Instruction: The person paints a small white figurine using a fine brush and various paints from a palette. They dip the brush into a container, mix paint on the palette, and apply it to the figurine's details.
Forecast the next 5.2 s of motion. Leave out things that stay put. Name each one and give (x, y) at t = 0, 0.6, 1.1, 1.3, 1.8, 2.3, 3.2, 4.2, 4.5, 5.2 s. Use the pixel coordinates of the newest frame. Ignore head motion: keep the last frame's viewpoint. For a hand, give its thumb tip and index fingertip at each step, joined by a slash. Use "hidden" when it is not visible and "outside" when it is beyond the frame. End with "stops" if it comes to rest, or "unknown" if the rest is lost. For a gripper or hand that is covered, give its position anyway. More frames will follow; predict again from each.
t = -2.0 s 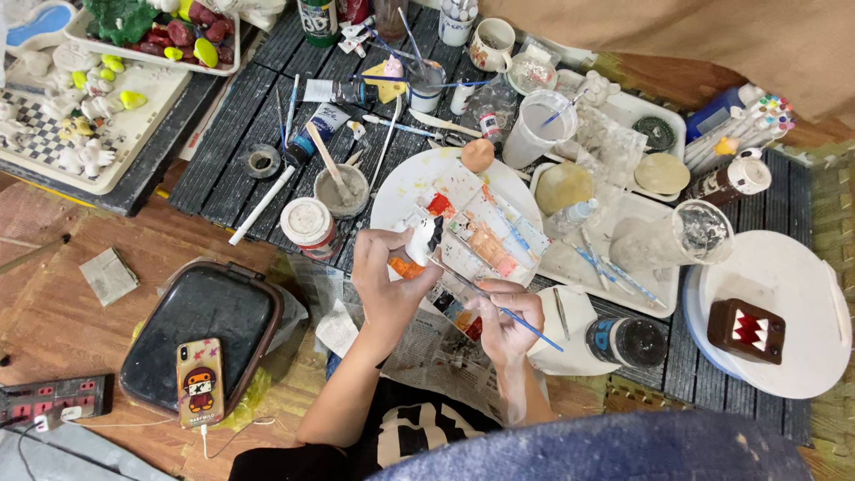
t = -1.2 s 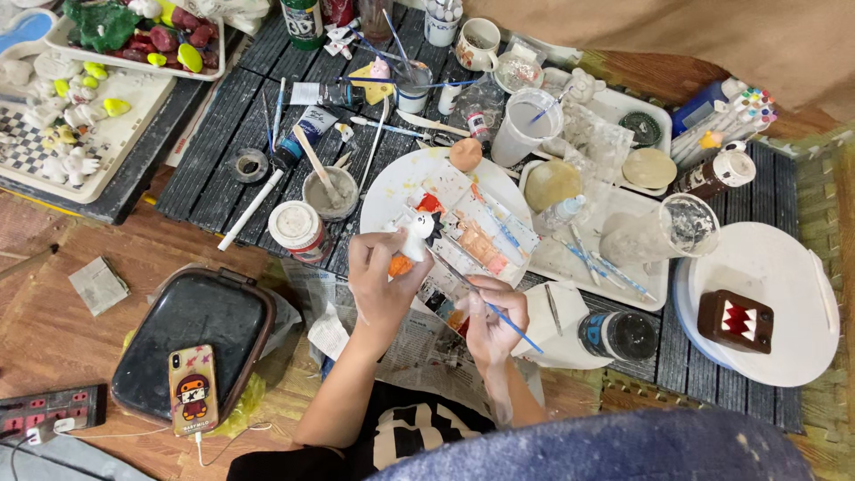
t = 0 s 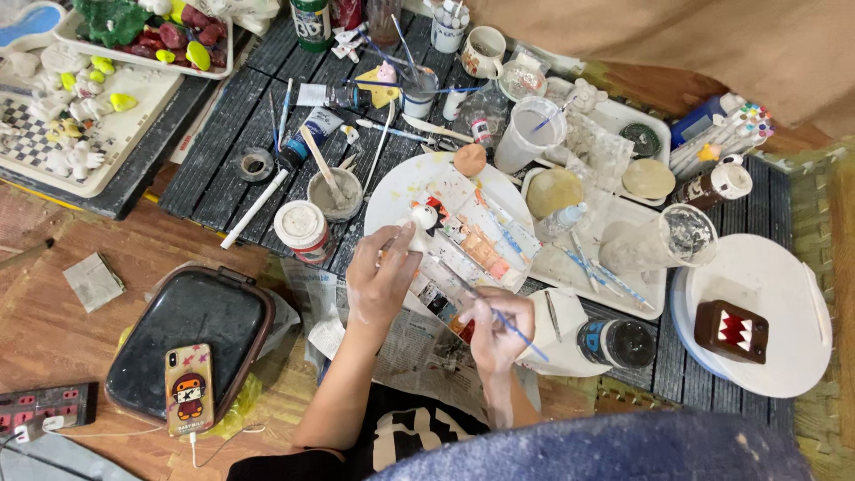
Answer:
small white bird figurine: (422, 224) (425, 223) (417, 223) (421, 220) (422, 221) (407, 230) (382, 246) (418, 255) (419, 247) (459, 261)
fine blue-handled paintbrush: (492, 309) (491, 302) (491, 283) (485, 281) (488, 280) (595, 343) (622, 361) (580, 334) (582, 331) (547, 320)
left hand: (414, 250)/(410, 226) (415, 249)/(414, 225) (411, 249)/(411, 224) (412, 248)/(412, 223) (416, 248)/(413, 226) (406, 250)/(390, 228) (373, 258)/(374, 243) (400, 261)/(409, 252) (400, 252)/(411, 245) (460, 286)/(443, 261)
right hand: (480, 302)/(493, 302) (481, 295)/(491, 294) (481, 278)/(490, 278) (477, 277)/(486, 277) (483, 279)/(490, 280) (578, 325)/(586, 322) (622, 354)/(622, 351) (594, 338)/(587, 333) (605, 342)/(599, 336) (571, 328)/(555, 317)

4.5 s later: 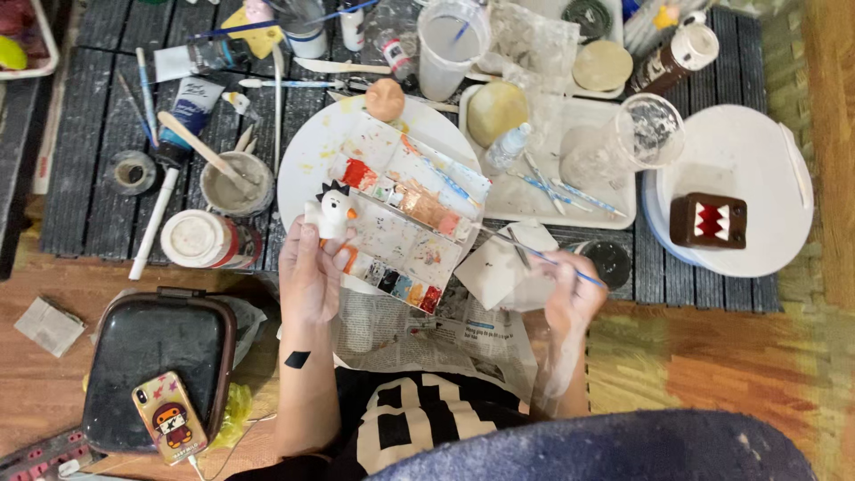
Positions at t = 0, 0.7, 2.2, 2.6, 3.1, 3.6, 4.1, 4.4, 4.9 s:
small white bird figurine: (331, 214) (379, 221) (372, 231) (368, 233) (369, 228) (382, 226) (394, 228) (409, 227) (394, 226)
fine blue-handled paintbrush: (537, 253) (488, 262) (485, 241) (463, 251) (470, 244) (481, 254) (495, 245) (503, 255) (509, 254)
left hand: (309, 228)/(322, 214) (388, 247)/(358, 226) (387, 257)/(356, 236) (377, 258)/(352, 238) (369, 249)/(357, 227) (358, 243)/(372, 220) (369, 244)/(389, 224) (382, 240)/(411, 232) (366, 231)/(402, 227)
right hand: (562, 259)/(556, 253) (513, 267)/(499, 255) (509, 243)/(494, 240) (490, 249)/(477, 245) (494, 242)/(480, 239) (510, 249)/(498, 248) (521, 244)/(511, 243) (523, 257)/(515, 251) (511, 252)/(513, 247)

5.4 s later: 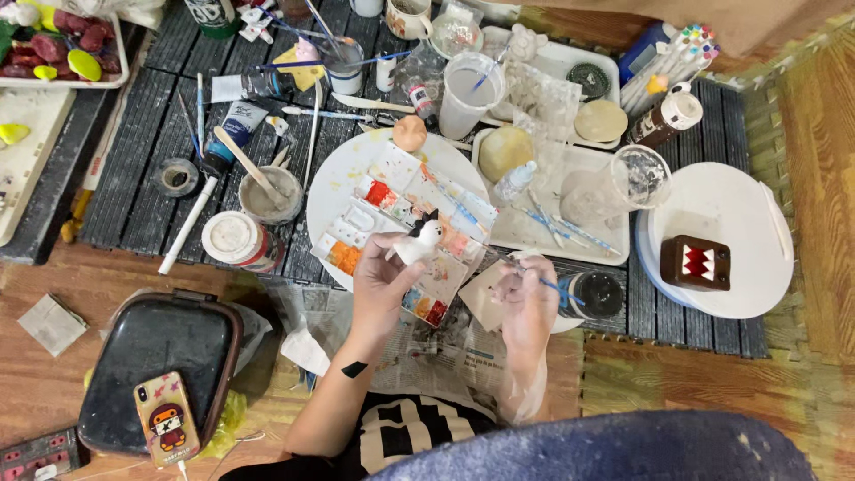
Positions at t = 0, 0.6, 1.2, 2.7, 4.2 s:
small white bird figurine: (421, 239) (427, 230) (420, 224) (404, 223) (402, 224)
fine blue-handled paintbrush: (541, 279) (517, 274) (515, 285) (508, 275) (504, 279)
left hand: (421, 265)/(406, 246) (430, 253)/(411, 243) (416, 247)/(409, 244) (405, 245)/(395, 256) (402, 247)/(391, 263)
right hand: (533, 275)/(526, 267) (517, 275)/(514, 267) (505, 282)/(512, 271) (495, 272)/(500, 264) (490, 280)/(496, 269)

